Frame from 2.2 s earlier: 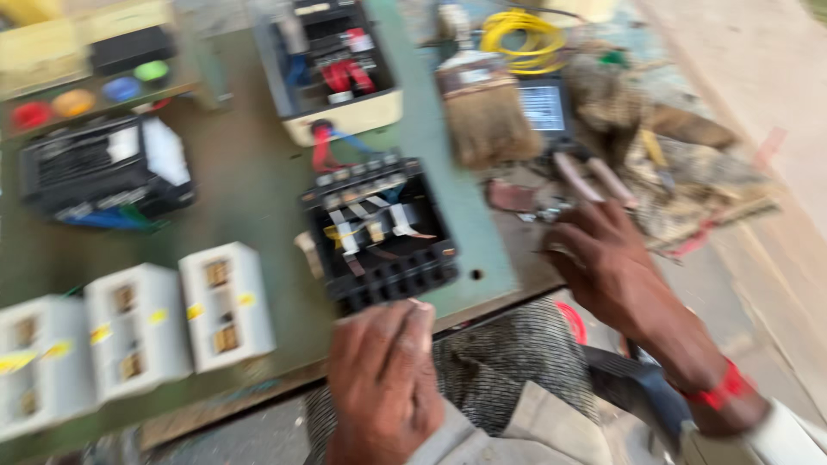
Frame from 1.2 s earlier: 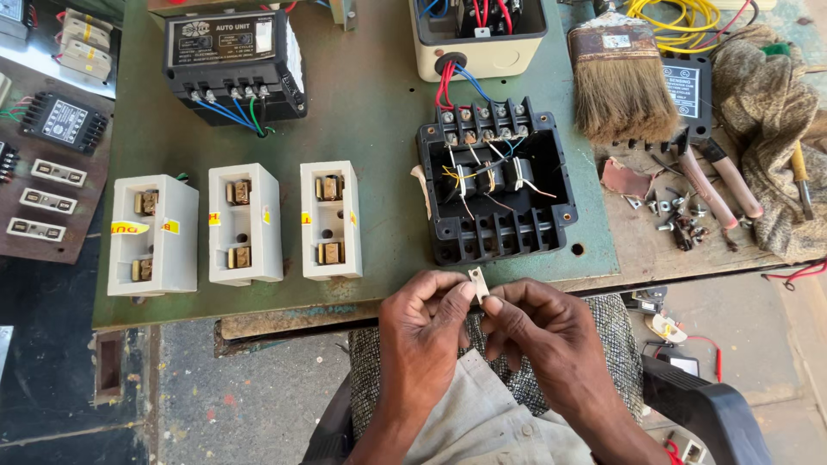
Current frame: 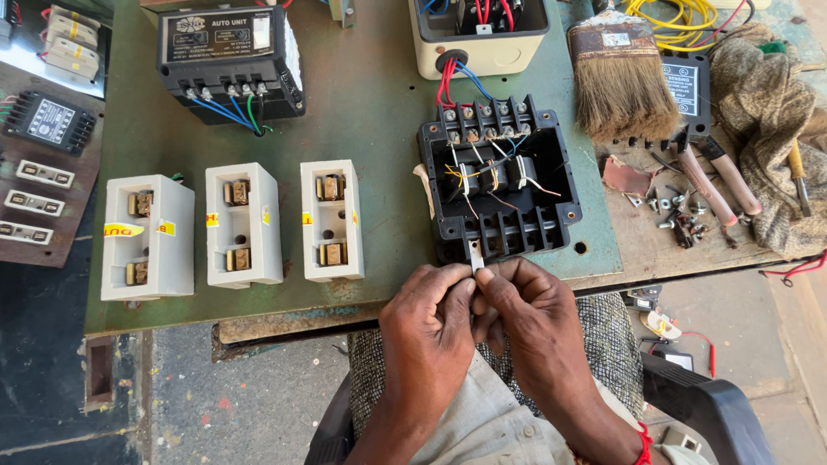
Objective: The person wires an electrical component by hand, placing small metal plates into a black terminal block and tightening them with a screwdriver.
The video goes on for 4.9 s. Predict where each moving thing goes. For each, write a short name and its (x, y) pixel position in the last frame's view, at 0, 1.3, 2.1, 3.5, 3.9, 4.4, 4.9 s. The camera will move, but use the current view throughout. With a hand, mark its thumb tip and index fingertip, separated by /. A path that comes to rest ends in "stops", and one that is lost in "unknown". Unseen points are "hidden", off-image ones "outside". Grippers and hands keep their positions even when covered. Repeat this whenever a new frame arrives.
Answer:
small metal terminal plate: (476, 254) (475, 249) (472, 244) (490, 239) stops
left hand: (469, 280)/(470, 272) (467, 272)/(455, 202) (474, 270)/(460, 208) (650, 303)/(655, 267) (654, 268)/(650, 243) (647, 269)/(654, 242) (682, 262)/(683, 249)
right hand: (487, 272)/(481, 299) (485, 265)/(473, 282) (488, 275)/(472, 280) (687, 232)/(695, 213) (704, 213)/(702, 189) (685, 208)/(687, 197) (679, 269)/(660, 264)

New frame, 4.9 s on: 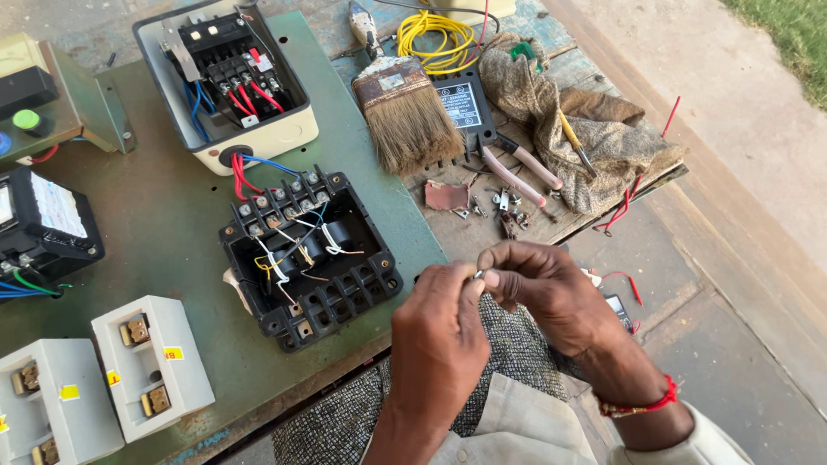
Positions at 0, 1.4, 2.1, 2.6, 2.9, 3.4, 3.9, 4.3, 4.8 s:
small screw with washer: (479, 274) hidden hidden hidden (505, 215) (505, 231) (502, 236) (501, 236) (507, 245)
left hand: (476, 279)/(473, 268) (489, 241)/(485, 237) (484, 255)/(481, 232) (485, 247)/(482, 228) (509, 231)/(500, 213) (496, 239)/(499, 234) (492, 241)/(498, 236) stops
right hand: (490, 278)/(482, 275) (532, 222)/(525, 203) (512, 223)/(510, 204) (516, 200)/(512, 184) (518, 219)/(509, 207) (525, 233)/(514, 220) (519, 238)/(511, 226) (515, 248)/(513, 237) (521, 256)/(518, 242)

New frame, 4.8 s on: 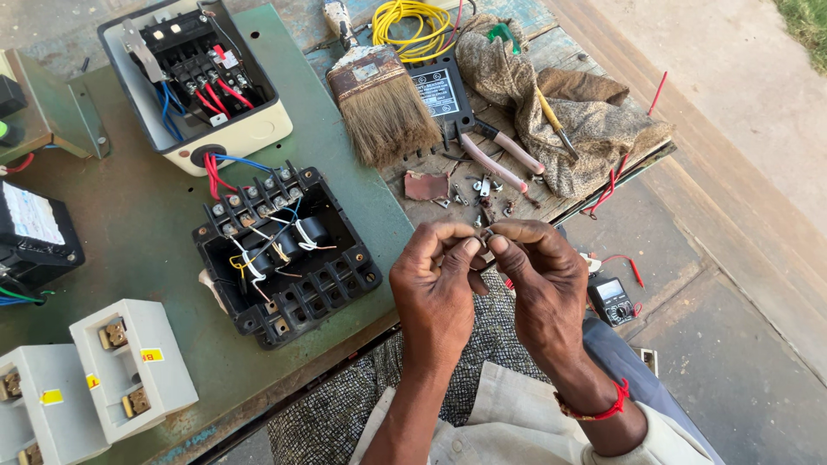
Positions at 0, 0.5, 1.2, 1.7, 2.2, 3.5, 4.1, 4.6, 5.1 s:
small screw with washer: (486, 238) (484, 243) (481, 254) (476, 257) (452, 279) (241, 315) hidden hidden hidden
left hand: (475, 238)/(477, 235) (477, 251)/(475, 232) (482, 262)/(475, 237) (473, 265)/(468, 245) (434, 279)/(445, 273) (239, 325)/(242, 296) (235, 318)/(245, 297) stops
right hand: (501, 248)/(498, 233) (501, 247)/(490, 238) (503, 249)/(487, 255) (499, 254)/(481, 257) (469, 286)/(465, 266) (265, 320)/(242, 303) (256, 323)/(242, 307) (256, 321)/(241, 306) (250, 326)/(236, 311)

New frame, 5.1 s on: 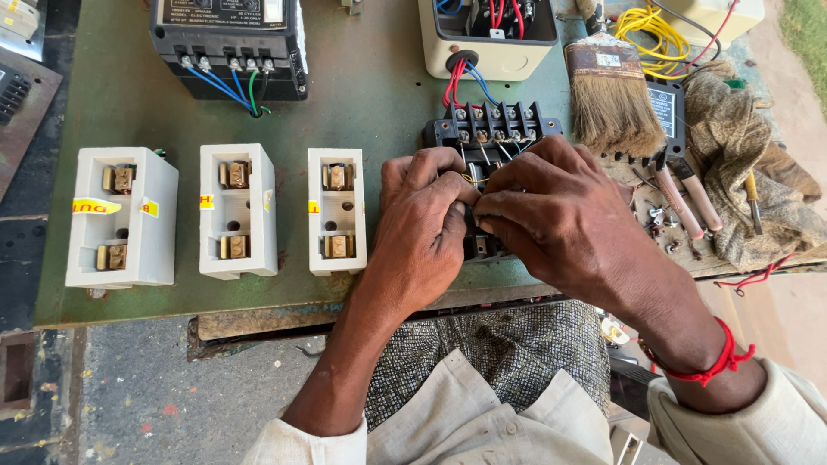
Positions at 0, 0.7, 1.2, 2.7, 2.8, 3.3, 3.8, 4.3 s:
left hand: (456, 211)/(473, 202) (456, 210)/(472, 202) (483, 268)/(470, 201) stops

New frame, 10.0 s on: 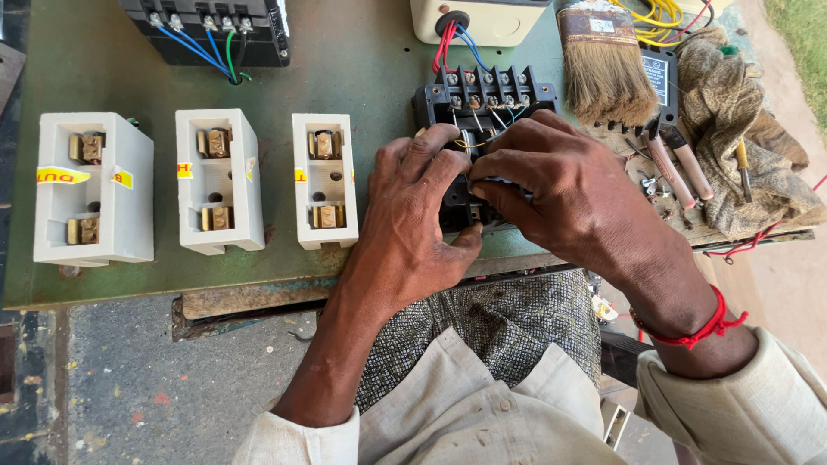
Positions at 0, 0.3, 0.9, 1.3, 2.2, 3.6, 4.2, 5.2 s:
screwdriver with green handle and yellow shaft: (742, 152) (742, 152) (742, 152) (742, 152) (742, 152) (742, 152) hidden outside
left hand: (477, 232)/(466, 168) (475, 234)/(467, 167) (476, 234)/(466, 167) (478, 236)/(467, 166) (478, 233)/(467, 168) (469, 230)/(469, 163) (469, 237)/(471, 167) (463, 237)/(468, 186)
right hand: (479, 195)/(476, 177) (479, 198)/(478, 178) (485, 199)/(478, 176) (484, 201)/(476, 175) (479, 199)/(479, 176) (488, 193)/(487, 170) (761, 128)/(756, 118) (826, 138)/(795, 143)

